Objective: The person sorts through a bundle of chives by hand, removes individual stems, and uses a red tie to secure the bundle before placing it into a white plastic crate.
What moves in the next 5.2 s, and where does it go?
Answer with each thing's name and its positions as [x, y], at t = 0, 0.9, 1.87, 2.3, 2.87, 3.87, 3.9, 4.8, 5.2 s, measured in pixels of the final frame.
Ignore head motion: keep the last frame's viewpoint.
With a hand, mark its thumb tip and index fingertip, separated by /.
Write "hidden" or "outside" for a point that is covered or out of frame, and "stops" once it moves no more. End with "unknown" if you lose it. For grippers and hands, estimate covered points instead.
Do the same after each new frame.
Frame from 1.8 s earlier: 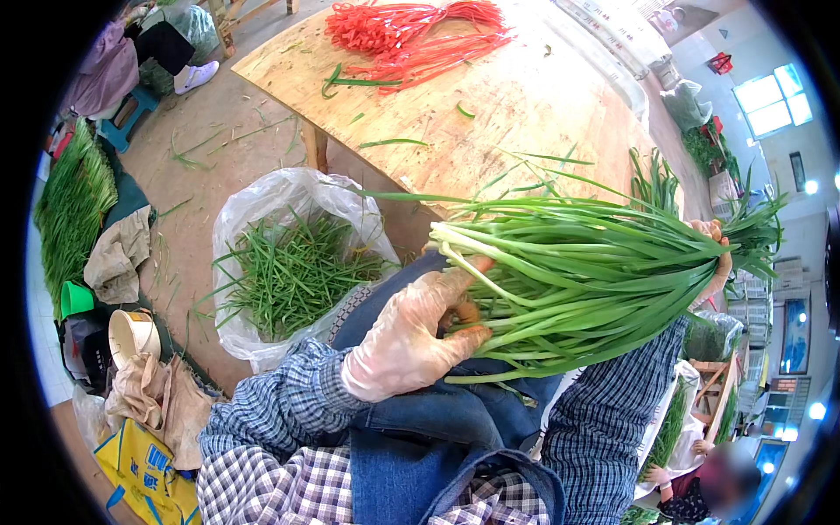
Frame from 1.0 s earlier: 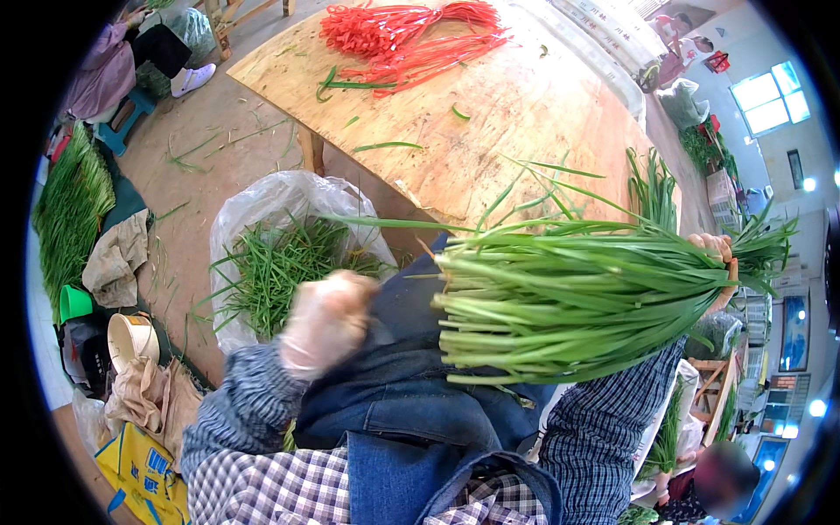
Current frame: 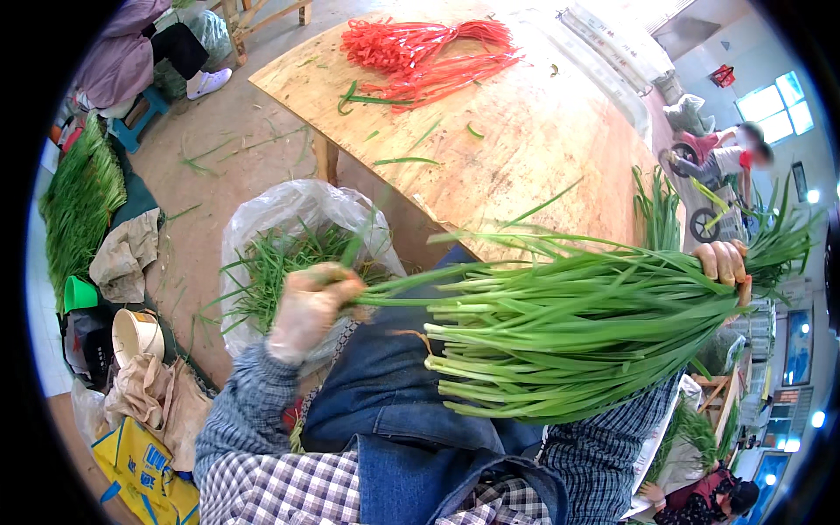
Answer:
large bunch of green chives: [604, 322] [613, 338] [611, 341] [603, 341] [607, 344] [608, 350] stops
left hand: [357, 286]/[362, 286] [365, 311]/[359, 275] [387, 296]/[393, 300] [321, 301]/[332, 260] [431, 333]/[443, 313] [494, 364]/[497, 326] [495, 362]/[496, 324] [322, 321]/[321, 314] [432, 305]/[430, 280]
right hand: [751, 283]/[745, 254] [760, 336]/[764, 293] [754, 341]/[764, 295] [756, 330]/[757, 300] [757, 350]/[764, 312] [753, 343]/[759, 300] [754, 344]/[759, 301] [776, 363]/[782, 325] [767, 365]/[771, 332]

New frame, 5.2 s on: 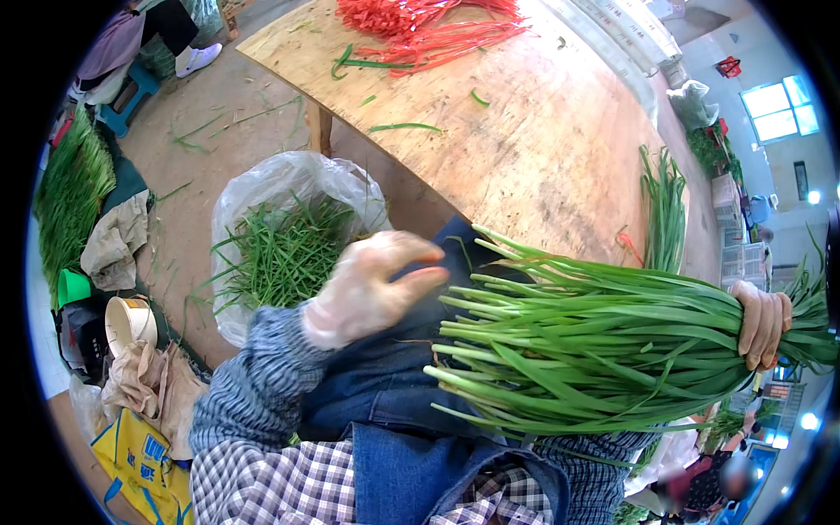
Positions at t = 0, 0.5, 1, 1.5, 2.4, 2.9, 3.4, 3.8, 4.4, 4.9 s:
large bunch of green chives: [623, 341] [625, 356] [632, 363] [621, 358] [627, 373] [621, 339] [634, 324] [613, 300] [590, 256] [533, 201]
left hand: [438, 283]/[436, 255] [505, 288]/[508, 270] [596, 305]/[593, 307] [336, 254]/[377, 243] [422, 252]/[410, 256] [442, 333]/[454, 319] [473, 278]/[472, 285] [447, 271]/[454, 247] [440, 226]/[443, 220] [305, 262]/[303, 244]
right hand: [775, 368]/[780, 334] [787, 364]/[784, 341] [769, 371]/[782, 338] [771, 376]/[778, 346] [770, 416]/[781, 383] [764, 357]/[773, 318] [754, 310]/[758, 267] [732, 252]/[726, 231] [684, 182]/[673, 180] [630, 124]/[626, 136]

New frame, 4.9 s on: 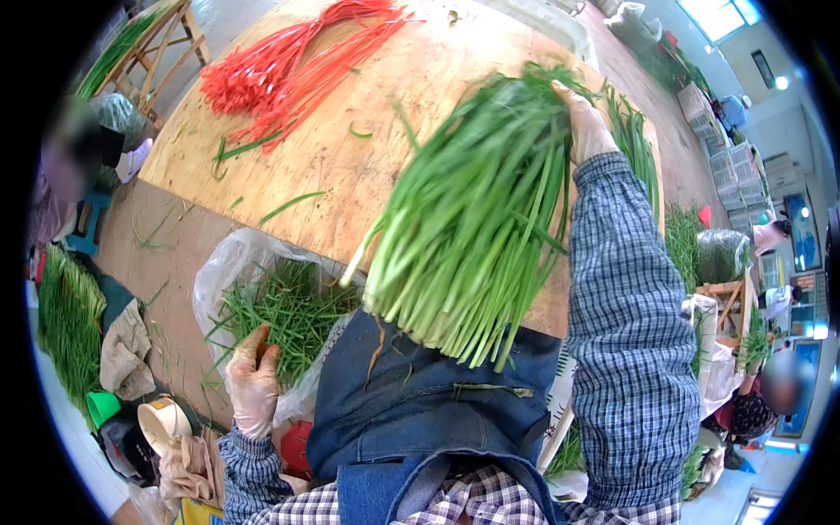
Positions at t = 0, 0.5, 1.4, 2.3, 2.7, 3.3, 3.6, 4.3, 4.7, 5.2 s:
left hand: [270, 346]/[264, 330] [402, 247]/[392, 179] [418, 209]/[438, 162] [446, 307]/[463, 290] [411, 353]/[416, 347] [425, 290]/[447, 269] [421, 278]/[424, 261] [249, 405]/[251, 398] [418, 326]/[438, 306] [264, 377]/[259, 365]
right hand: [555, 83]/[560, 95] [516, 192]/[557, 121] [488, 221]/[551, 171] [572, 221]/[606, 202] [474, 218]/[480, 179] [488, 238]/[480, 176] [476, 228]/[445, 173] [487, 227]/[457, 174] [484, 229]/[463, 174] [492, 231]/[465, 173]

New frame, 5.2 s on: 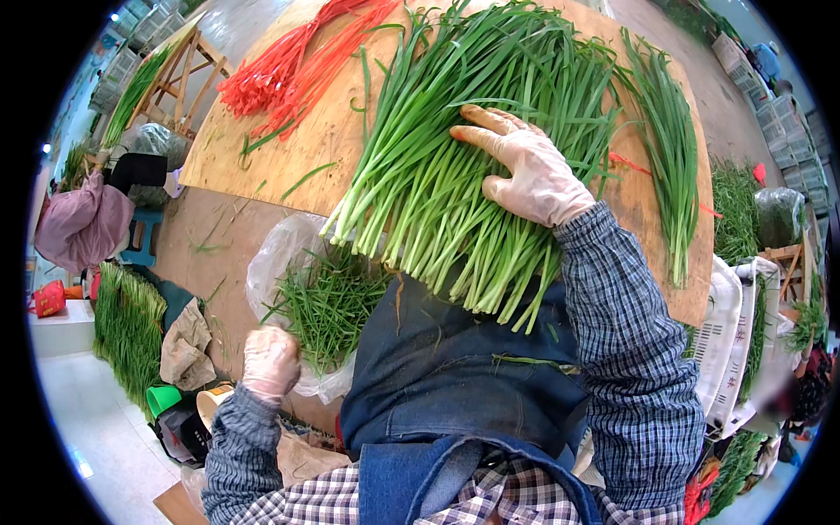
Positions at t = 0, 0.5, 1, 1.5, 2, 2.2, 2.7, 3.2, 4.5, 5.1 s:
large bunch of green chives: [472, 151] [469, 153] [463, 159] [475, 157] [473, 158] [470, 159] [471, 157] [469, 163] [457, 137] [467, 149]
left hand: [298, 351]/[294, 340] [446, 265]/[450, 257] [339, 347]/[350, 329] [437, 255]/[451, 237] [303, 389]/[303, 381] [329, 353]/[339, 333] [420, 265]/[431, 246] [328, 352]/[324, 329] [367, 196]/[347, 158] [348, 176]/[356, 181]
right hand: [499, 181]/[460, 128] [483, 179]/[454, 131] [499, 185]/[465, 130] [495, 186]/[460, 140] [499, 185]/[464, 138] [499, 185]/[463, 141] [497, 187]/[461, 144] [509, 185]/[484, 138] [451, 223]/[435, 185] [609, 256]/[602, 235]

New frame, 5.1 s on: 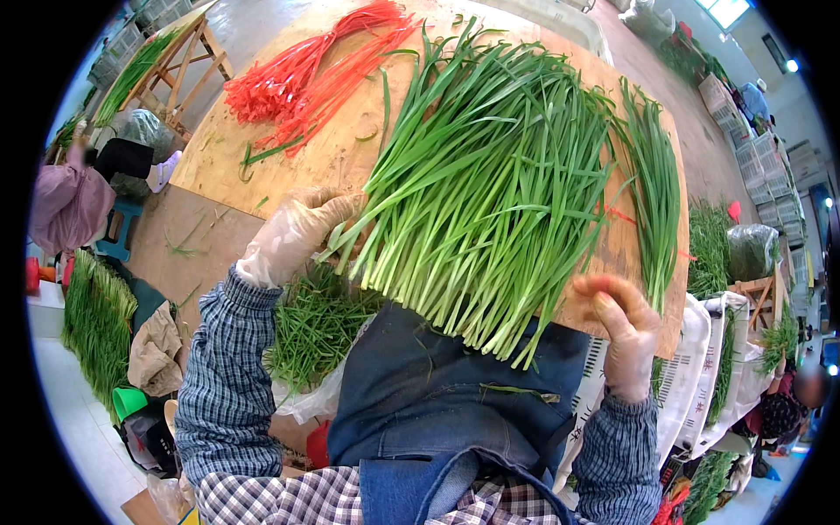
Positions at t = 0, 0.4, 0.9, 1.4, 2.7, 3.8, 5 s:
large bunch of green chives: [479, 190] [488, 193] [524, 189] [532, 192] [530, 201] [474, 180] [698, 112]
left hand: [360, 203]/[360, 206] [394, 240]/[385, 203] [449, 315]/[463, 240] [488, 346]/[506, 269] [490, 318]/[484, 321] [475, 283]/[470, 244] [635, 270]/[599, 110]
right hand: [599, 298]/[593, 278] [549, 312]/[510, 297] [503, 295]/[471, 274] [486, 306]/[469, 279] [517, 339]/[477, 313] [416, 411]/[367, 370] [693, 176]/[673, 101]

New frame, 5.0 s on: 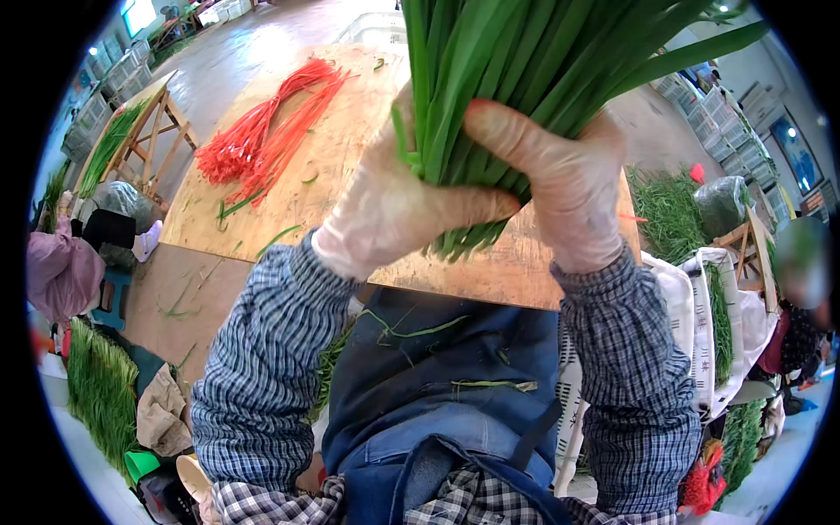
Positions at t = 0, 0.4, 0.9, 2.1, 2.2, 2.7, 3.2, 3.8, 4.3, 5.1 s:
large bunch of green chives: [512, 72] [514, 96] [611, 136] [585, 194] [579, 191] [583, 194] [574, 186] [578, 186] [593, 192] [593, 192]
single red plastic tie: [634, 218] [634, 218] [634, 218] [521, 187] [508, 182] [539, 186] [531, 188] [631, 233] [641, 237] [641, 237]
left hand: [511, 218]/[462, 107] [503, 205]/[498, 157] [642, 135]/[624, 153] [551, 210]/[554, 203] [541, 207]/[544, 202] [534, 183]/[533, 177] [606, 266]/[607, 253] [606, 266]/[607, 252] [601, 259]/[627, 245] [553, 374]/[567, 371]
right hand: [472, 117]/[483, 75] [485, 146]/[498, 117] [615, 104]/[600, 110] [602, 171]/[598, 196] [597, 170]/[597, 195] [634, 174]/[625, 213] [634, 219]/[633, 213] [633, 249]/[632, 242] [675, 346]/[674, 340] [572, 376]/[573, 374]

